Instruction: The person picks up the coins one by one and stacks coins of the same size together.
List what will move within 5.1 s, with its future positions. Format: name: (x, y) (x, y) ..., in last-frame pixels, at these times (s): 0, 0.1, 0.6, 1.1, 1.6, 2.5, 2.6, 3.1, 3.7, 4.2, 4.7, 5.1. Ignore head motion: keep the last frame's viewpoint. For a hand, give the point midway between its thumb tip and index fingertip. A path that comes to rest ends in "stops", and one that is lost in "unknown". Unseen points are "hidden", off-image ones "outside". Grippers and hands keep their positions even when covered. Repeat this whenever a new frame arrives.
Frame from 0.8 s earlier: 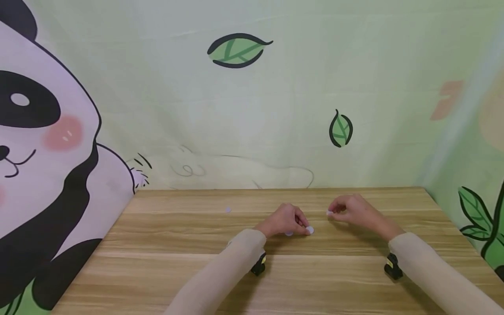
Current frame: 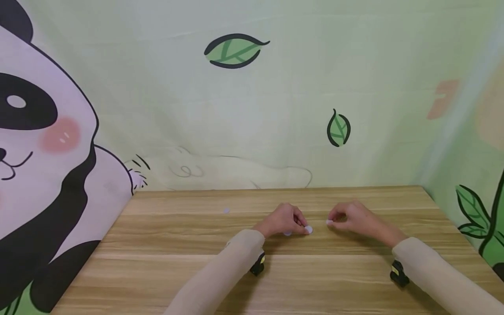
left hand: (300, 225) (300, 225) (300, 225) (300, 224) (300, 224) (296, 216) (294, 215) (278, 215) (262, 211) (249, 207) (238, 206) (230, 204)

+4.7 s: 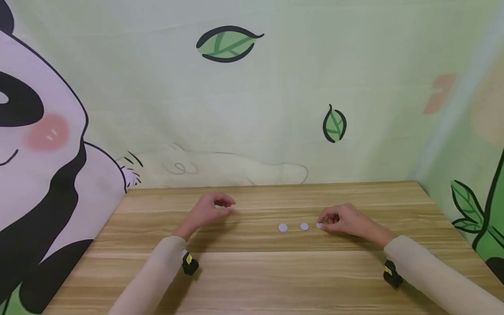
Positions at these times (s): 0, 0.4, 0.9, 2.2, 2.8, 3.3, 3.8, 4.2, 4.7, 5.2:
left hand: (233, 204) (226, 202) (218, 201) (222, 203) (223, 203) (223, 204) (224, 204) (223, 200) (225, 199) (229, 199)

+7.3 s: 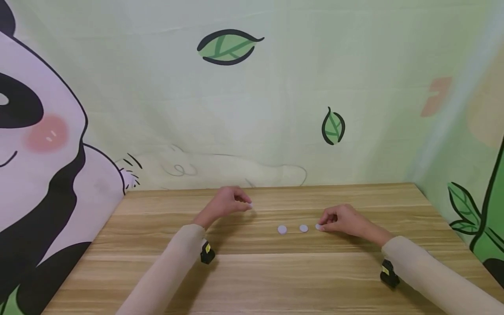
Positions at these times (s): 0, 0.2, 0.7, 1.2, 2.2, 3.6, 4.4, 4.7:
small silver coin: (250, 206) (255, 206) (260, 208) (270, 209) (288, 211) (304, 216) (314, 223) (315, 225)
left hand: (248, 202) (252, 202) (257, 204) (265, 206) (283, 207) (297, 213) (306, 219) (307, 221)

